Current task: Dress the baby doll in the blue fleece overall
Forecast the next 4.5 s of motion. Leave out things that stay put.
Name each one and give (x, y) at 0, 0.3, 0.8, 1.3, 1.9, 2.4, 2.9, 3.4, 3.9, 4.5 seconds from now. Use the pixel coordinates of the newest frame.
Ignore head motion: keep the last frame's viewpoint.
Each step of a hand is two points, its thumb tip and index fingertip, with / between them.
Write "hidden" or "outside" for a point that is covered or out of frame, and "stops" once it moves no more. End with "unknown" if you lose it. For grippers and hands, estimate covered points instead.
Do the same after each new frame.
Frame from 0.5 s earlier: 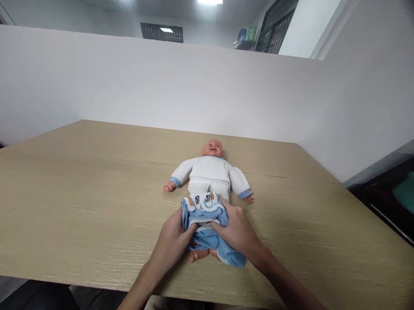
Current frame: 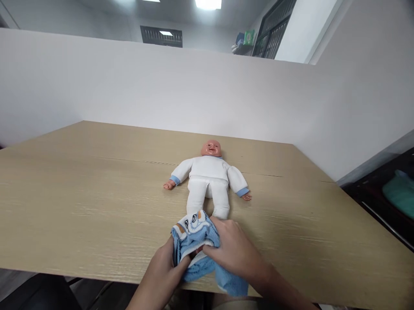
blue fleece overall: (200, 242) (200, 241) (204, 226) (208, 220) (215, 223) (223, 219) (223, 221) (221, 222) (217, 214) (215, 211)
left hand: (191, 250)/(193, 235) (192, 252)/(192, 249) (188, 228)/(186, 216) (188, 215)/(190, 206) (218, 207)/(216, 201) (216, 215)/(222, 208) (213, 220)/(221, 212) (218, 214)/(222, 212) (217, 205)/(219, 206) unknown
right hand: (205, 245)/(207, 236) (205, 247)/(204, 230) (212, 233)/(209, 223) (220, 216)/(214, 198) (232, 206)/(227, 202) unknown

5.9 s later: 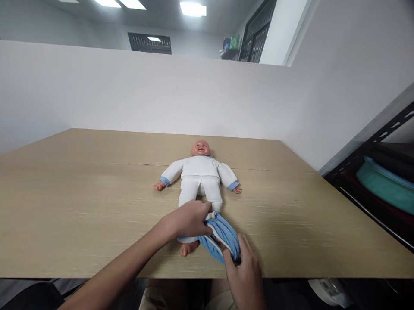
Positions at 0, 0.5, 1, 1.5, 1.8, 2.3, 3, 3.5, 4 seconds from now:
blue fleece overall: (217, 232) (213, 232) (211, 216) (204, 211) (204, 202) (204, 199) (191, 195) (194, 200) (196, 198)
left hand: (209, 232)/(209, 218) (207, 236)/(208, 216) (204, 225)/(208, 213) (199, 207)/(198, 202) (199, 186)/(197, 188) (197, 182)/(190, 183) (183, 175)/(185, 177) (180, 179)/(184, 179) (184, 172)/(182, 177)
right hand: (225, 245)/(230, 235) (222, 242)/(224, 229) (224, 222)/(221, 217) (225, 215)/(223, 199) (221, 185)/(221, 190) (219, 178)/(219, 184) (215, 173)/(217, 176) (217, 175)/(212, 176) (215, 175)/(216, 180)

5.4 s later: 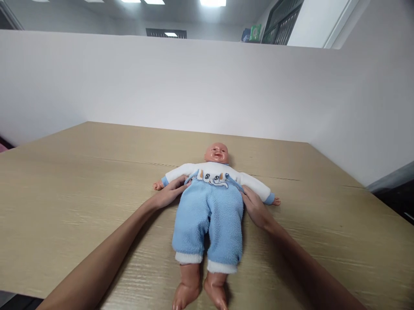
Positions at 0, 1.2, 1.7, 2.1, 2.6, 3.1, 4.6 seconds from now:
blue fleece overall: (211, 210) (210, 201) (212, 204) (211, 204) (214, 201) (215, 207) (216, 207)
left hand: (192, 183)/(191, 188) (192, 175)/(196, 171) (192, 176)/(195, 180) (195, 178)/(198, 174) (194, 174)/(199, 175) (193, 175)/(192, 182) (190, 182)/(191, 175)
right hand: (237, 190)/(234, 193) (239, 183)/(236, 178) (245, 182)/(240, 178) (244, 182)/(236, 179) (246, 180)/(239, 177) (245, 182)/(244, 183) (204, 164)/(192, 158)

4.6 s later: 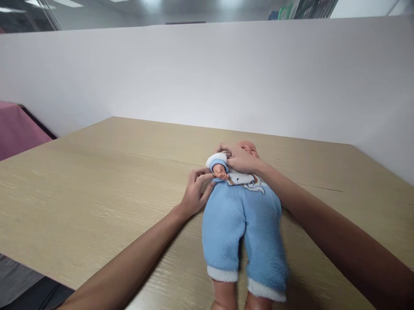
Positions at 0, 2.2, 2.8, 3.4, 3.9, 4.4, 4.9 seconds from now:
right hand: (227, 164)/(214, 156) (243, 172)/(242, 165) (245, 172)/(246, 166) (244, 172)/(245, 166) (244, 172)/(247, 167) (243, 169)/(248, 169) (291, 202)/(294, 186)

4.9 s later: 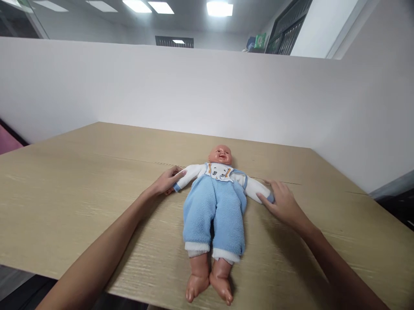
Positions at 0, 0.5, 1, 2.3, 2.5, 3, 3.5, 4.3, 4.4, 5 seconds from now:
left hand: (186, 172)/(185, 175) (216, 167)/(216, 162) (238, 176)/(242, 172) (234, 171)/(232, 171) (236, 171)/(233, 170) (232, 169)/(230, 168) (231, 168)/(230, 164) (234, 167)/(231, 167) (233, 165)/(229, 164) (196, 177)/(196, 181)
right hand: (259, 194)/(262, 182) (263, 203)/(265, 191) (259, 179)/(264, 171) (247, 177)/(245, 180) unknown

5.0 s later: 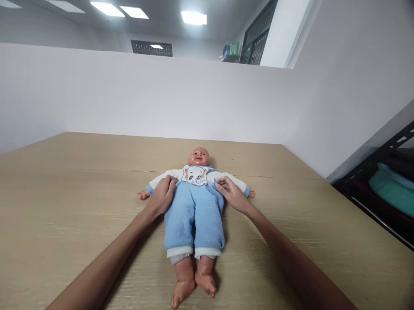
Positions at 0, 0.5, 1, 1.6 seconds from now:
right hand: (217, 186)/(217, 185) (224, 181)/(223, 184) (223, 184)/(221, 186) (236, 193)/(238, 181)

